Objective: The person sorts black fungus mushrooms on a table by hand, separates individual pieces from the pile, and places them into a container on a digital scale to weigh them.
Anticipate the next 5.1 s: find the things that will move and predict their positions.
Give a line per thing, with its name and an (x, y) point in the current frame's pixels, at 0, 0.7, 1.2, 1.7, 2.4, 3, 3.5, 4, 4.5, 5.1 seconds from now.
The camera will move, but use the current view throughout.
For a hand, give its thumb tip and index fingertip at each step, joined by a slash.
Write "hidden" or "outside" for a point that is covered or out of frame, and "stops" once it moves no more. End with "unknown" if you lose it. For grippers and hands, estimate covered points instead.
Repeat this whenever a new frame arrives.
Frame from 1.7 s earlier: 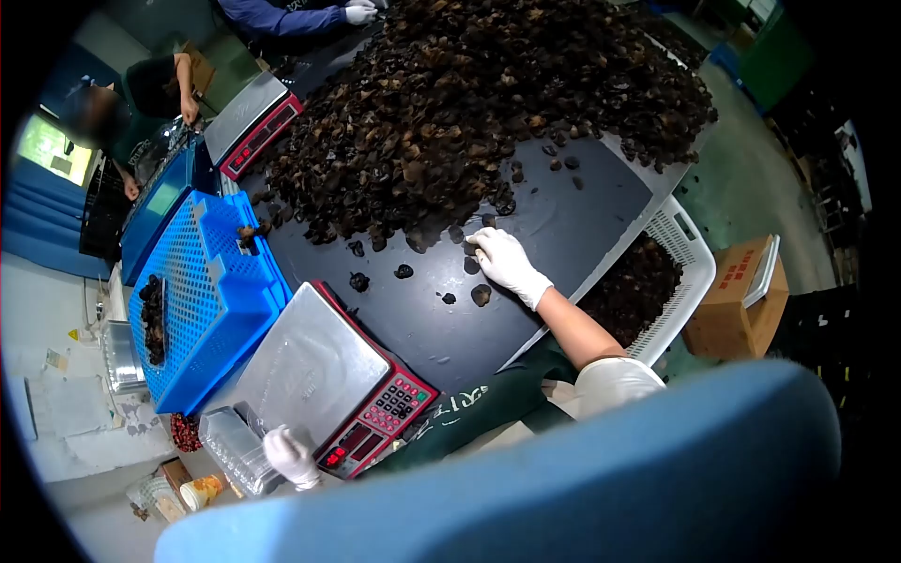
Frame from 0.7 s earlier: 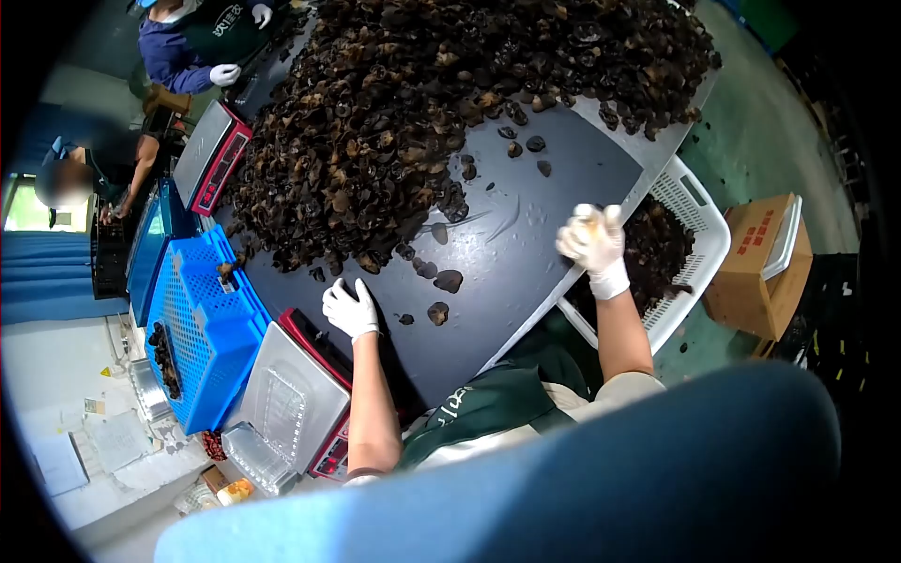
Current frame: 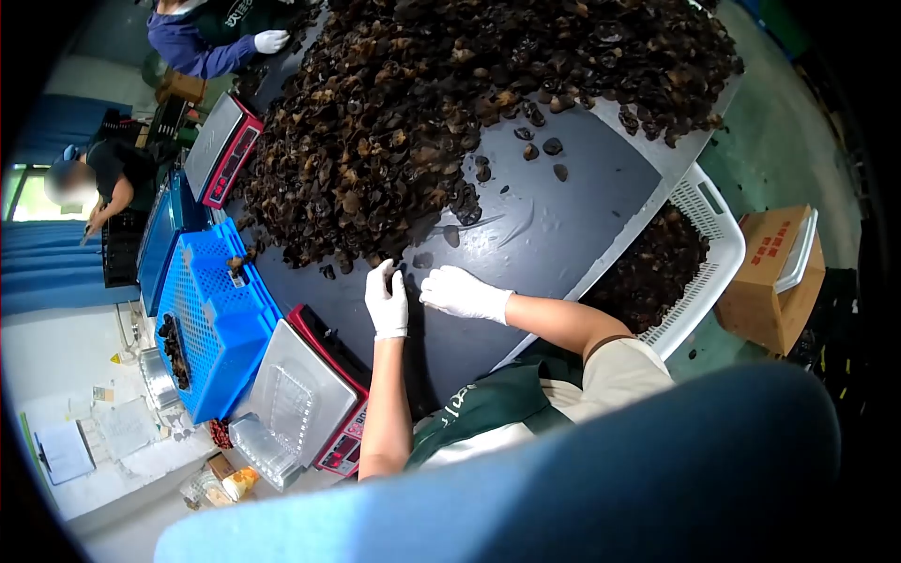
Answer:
small handful of black fungus: (429, 291) (478, 199) (454, 243) (439, 259) (415, 286) (278, 421) (290, 408) stops
left hand: (398, 273)/(390, 261) (402, 270)/(397, 270) (433, 335)/(425, 333) (412, 303)/(407, 298) (391, 369)/(387, 361) (271, 419)/(266, 408) (318, 377)/(287, 362) (485, 311)/(468, 279) (443, 328)/(448, 317) (413, 293)/(382, 270)
right hand: (436, 311)/(430, 300) (465, 205)/(463, 200) (447, 253)/(453, 240) (434, 225)/(448, 207) (391, 268)/(390, 271) (289, 429)/(273, 407) (390, 359)/(382, 322) (675, 257)/(700, 245) (396, 196)/(404, 166) (435, 249)/(433, 225)

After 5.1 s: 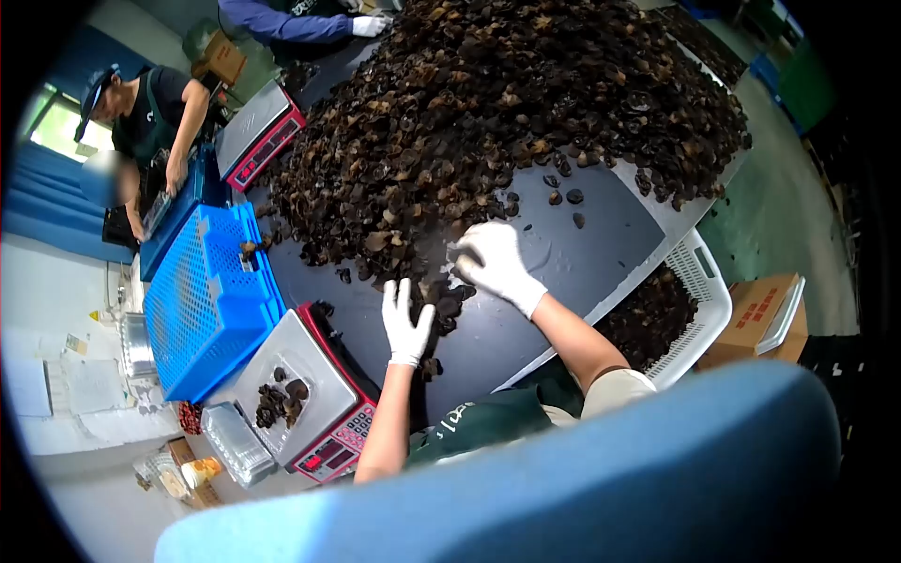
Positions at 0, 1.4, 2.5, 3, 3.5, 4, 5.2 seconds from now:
large handful of black fungus: (442, 305) (436, 339) (444, 337) (445, 338) (447, 339) (449, 340) (433, 343)
clump of black fungus pieces: hidden (498, 291) (506, 309) (540, 328) hidden hidden hidden
left hand: (430, 308)/(404, 280) (444, 392)/(394, 352) (426, 356)/(417, 341) (436, 350)/(430, 344) (436, 352)/(429, 340) (442, 319)/(436, 300) (389, 359)/(375, 344)
right hand: (461, 268)/(461, 247) (466, 350)/(459, 345) (498, 306)/(487, 292) (547, 333)/(534, 331) (466, 346)/(467, 329) (520, 330)/(518, 319) (487, 288)/(480, 280)

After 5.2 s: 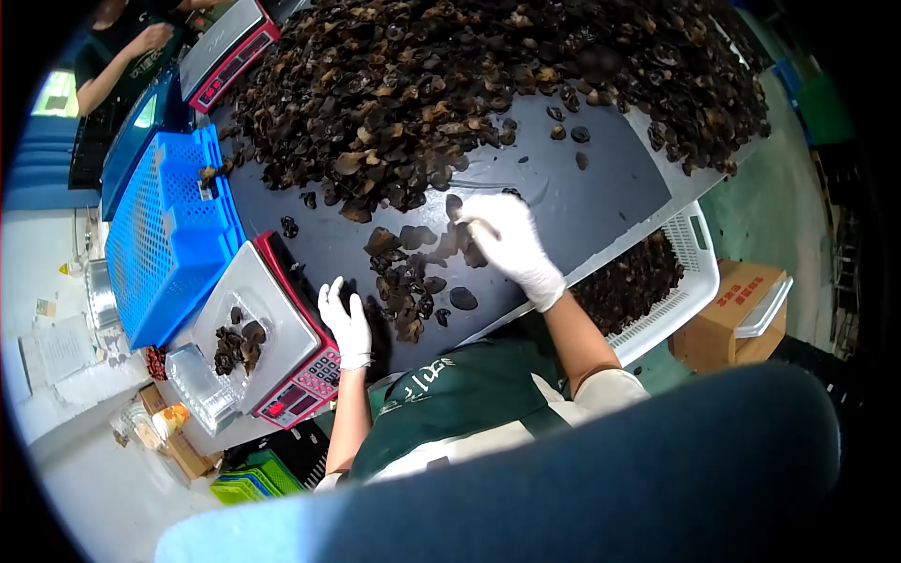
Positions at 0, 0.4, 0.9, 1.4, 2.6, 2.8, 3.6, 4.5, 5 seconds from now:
large handful of black fungus: (404, 281) (404, 281) (415, 280) (405, 287) (396, 288) (395, 294) (390, 271) (210, 364) (207, 373)
piece of black fungus: (510, 197) (588, 236) hidden hidden hidden hidden hidden hidden hidden
left hand: (355, 297)/(340, 280) (380, 288)/(371, 272) (400, 262)/(396, 254) (356, 267)/(352, 263) (365, 264)/(357, 244) (373, 287)/(378, 270) (417, 299)/(364, 249) (213, 361)/(204, 352) (220, 377)/(202, 370)
right hand: (473, 225)/(467, 216) (606, 211)/(580, 215) (494, 276)/(484, 269) (443, 257)/(430, 246) (411, 266)/(400, 244) (411, 292)/(392, 273) (416, 297)/(385, 245) (229, 373)/(198, 363) (226, 373)/(203, 359)

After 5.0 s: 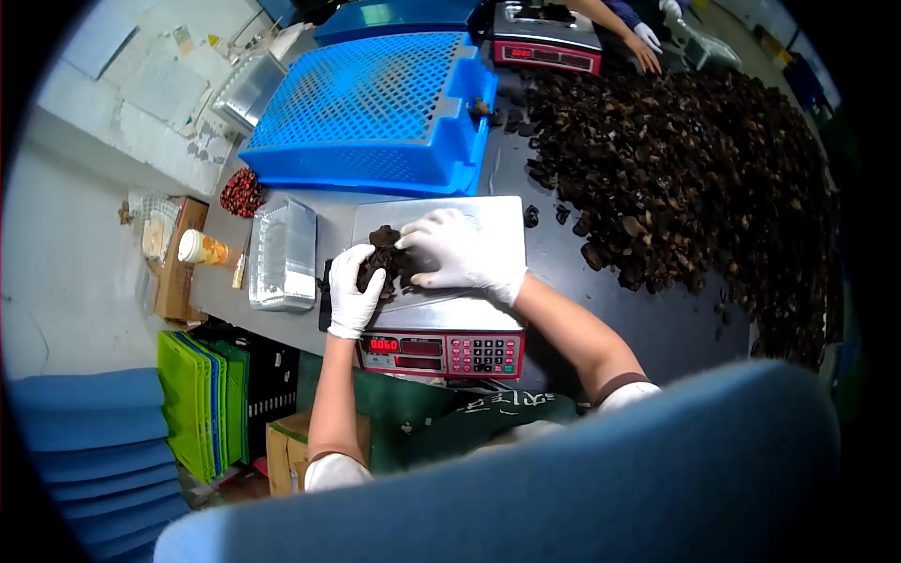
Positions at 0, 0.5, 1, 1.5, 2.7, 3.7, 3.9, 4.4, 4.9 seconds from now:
large handful of black fungus: (393, 260) (420, 267) (416, 266) (431, 264) (439, 272) stops
left hand: (382, 274)/(370, 250) (422, 295)/(403, 233) (389, 301)/(362, 228) (424, 303)/(415, 239) (352, 292)/(320, 276) (313, 255)/(308, 247) (323, 242)/(324, 226) (337, 251)/(339, 235) (332, 335)/(316, 327)
right hand: (419, 280)/(406, 245) (434, 280)/(426, 236) (468, 273)/(461, 248) (454, 296)/(443, 284) (582, 298)/(584, 281) (585, 299)/(585, 281) (538, 302)/(538, 281) (498, 297)/(499, 265) (498, 296)/(499, 266)

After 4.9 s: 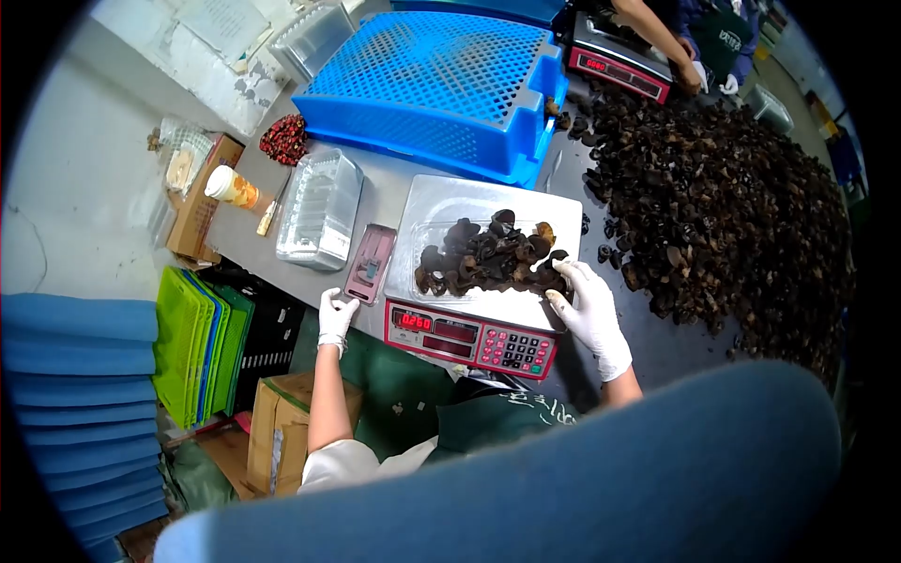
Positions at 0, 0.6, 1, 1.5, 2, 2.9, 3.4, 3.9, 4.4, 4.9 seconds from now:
left hand: (357, 301)/(340, 290) (357, 288)/(347, 286) (358, 305)/(349, 284) (354, 288)/(345, 279) (352, 276)/(357, 260) (393, 256)/(363, 240) (388, 268)/(367, 249) (386, 266)/(362, 240) (373, 229)/(357, 211) (377, 222)/(369, 202)

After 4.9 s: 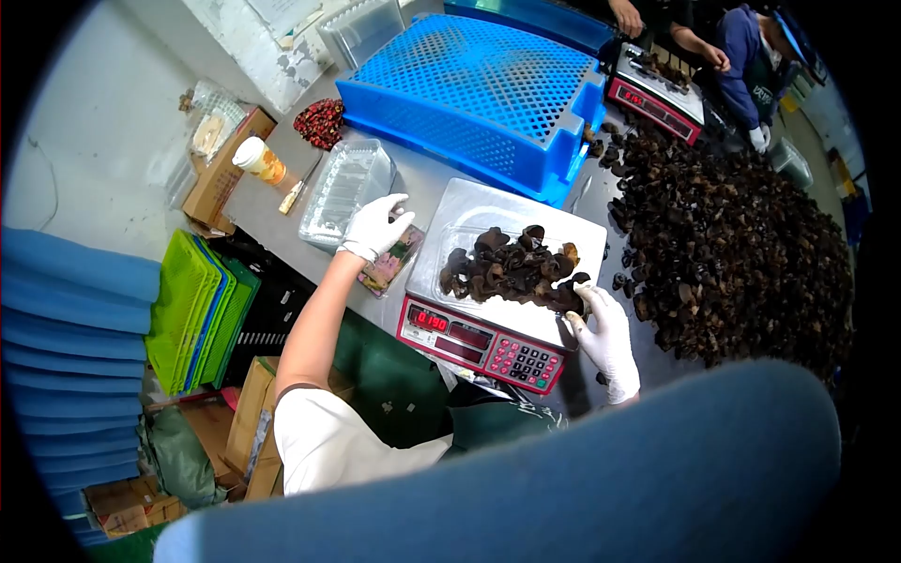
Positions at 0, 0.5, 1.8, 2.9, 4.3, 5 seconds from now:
clear plastic tray: (512, 269) (512, 269) (512, 269) (525, 276) (501, 66) (501, 66)
clear plastic tray: hidden hidden hidden hidden (364, 188) (432, 224)
large handful of black fungus: (512, 270) (512, 270) (512, 270) (525, 276) (501, 64) (501, 64)
piece of black fungus: hidden hidden (608, 372) hidden (634, 382) (607, 339)
left hand: (411, 217)/(404, 197) (413, 224)/(407, 204) (420, 221)/(424, 202) (444, 281)/(441, 260) (353, 207)/(339, 198) (470, 247)/(471, 240)
right hand: (570, 319)/(579, 291) (566, 321)/(574, 300) (611, 378)/(614, 366) (583, 312)/(588, 290) (641, 385)/(643, 376) (626, 362)/(629, 347)

